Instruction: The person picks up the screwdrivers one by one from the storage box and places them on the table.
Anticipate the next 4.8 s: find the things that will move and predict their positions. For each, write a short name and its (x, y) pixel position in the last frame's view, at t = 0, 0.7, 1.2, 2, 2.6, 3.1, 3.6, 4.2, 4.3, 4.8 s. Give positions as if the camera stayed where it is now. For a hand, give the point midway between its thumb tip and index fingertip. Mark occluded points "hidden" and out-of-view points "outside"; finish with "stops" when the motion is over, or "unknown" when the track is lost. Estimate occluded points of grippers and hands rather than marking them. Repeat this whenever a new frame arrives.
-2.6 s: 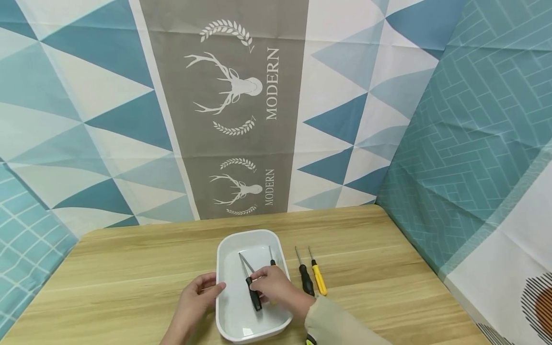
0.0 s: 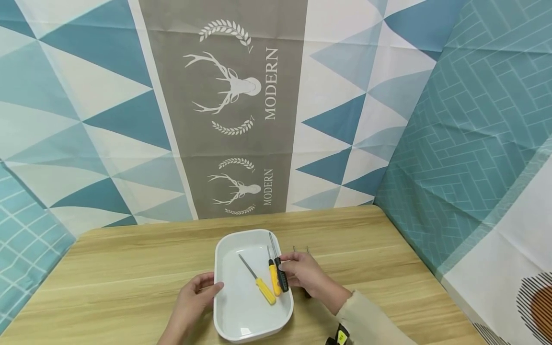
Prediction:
slim black-handled screwdriver: (279, 264) (284, 262) (290, 262) (294, 262) (299, 263) (302, 262) (306, 263) (309, 262) stops
right hand: (274, 266) (280, 264) (284, 263) (289, 264) (294, 263) (298, 264) (303, 265) (306, 265) stops

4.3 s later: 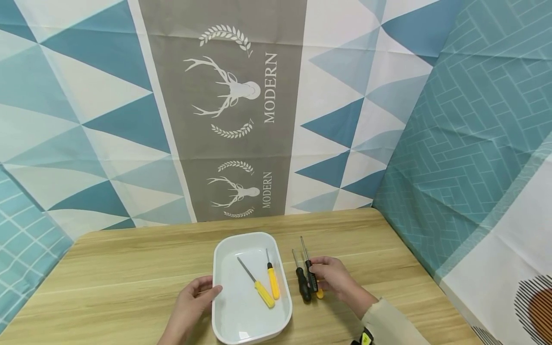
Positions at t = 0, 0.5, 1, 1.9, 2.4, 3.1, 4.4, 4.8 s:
slim black-handled screwdriver: (310, 265) (311, 265) (313, 266) (318, 267) (321, 268) (325, 269) stops
right hand: (305, 269) (308, 269) (310, 269) (314, 270) (318, 271) (322, 273) stops

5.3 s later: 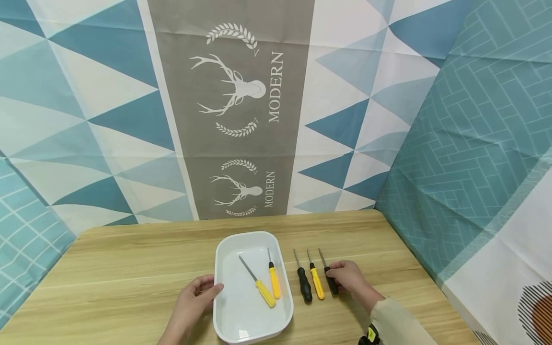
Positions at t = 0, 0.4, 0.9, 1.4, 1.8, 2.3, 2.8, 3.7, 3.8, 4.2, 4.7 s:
left hand: (213, 283) (213, 283) (213, 284) (212, 283) (212, 284) (213, 284) (212, 284) (202, 281) stops
right hand: (325, 274) (323, 275) (323, 276) (323, 276) (323, 276) (325, 274) (324, 269) (298, 267) (295, 267) (283, 270) (278, 275)

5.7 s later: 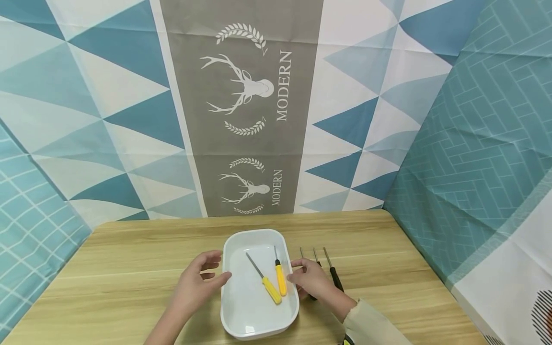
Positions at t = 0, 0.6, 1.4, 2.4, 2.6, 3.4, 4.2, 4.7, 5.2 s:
left hand: (221, 264) (238, 264) (252, 267) (255, 276) (255, 277) (259, 282) (261, 283) (258, 283) (256, 284)

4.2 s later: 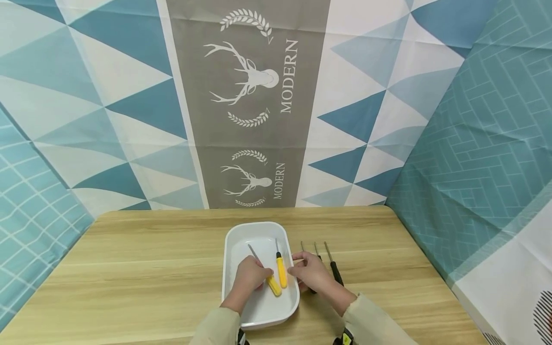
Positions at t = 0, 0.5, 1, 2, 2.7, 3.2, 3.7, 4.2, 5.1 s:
yellow-handled screwdriver with thick shaft: (264, 270) (265, 270) (263, 271) (264, 263) (261, 258) (257, 260) (249, 258) (241, 258) (232, 259)
left hand: (261, 275) (259, 275) (256, 276) (261, 270) (259, 264) (254, 265) (246, 264) (237, 263) (227, 264)

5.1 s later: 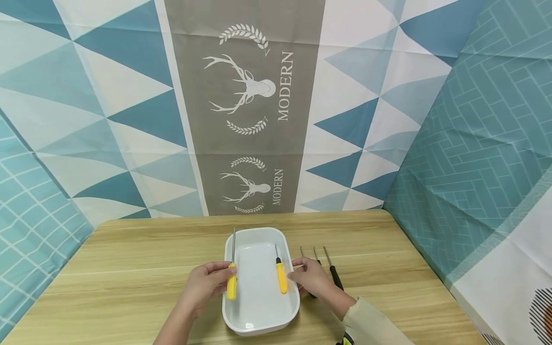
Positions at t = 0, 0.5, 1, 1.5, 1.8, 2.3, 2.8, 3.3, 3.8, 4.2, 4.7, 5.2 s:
yellow-handled screwdriver with thick shaft: (233, 265) (221, 265) (212, 268) (200, 274) (196, 276) (191, 278) (184, 281) (177, 284) (170, 287) (168, 288) stops
left hand: (228, 270) (216, 270) (207, 273) (195, 279) (190, 282) (185, 284) (177, 287) (170, 289) (163, 292) (161, 293) stops

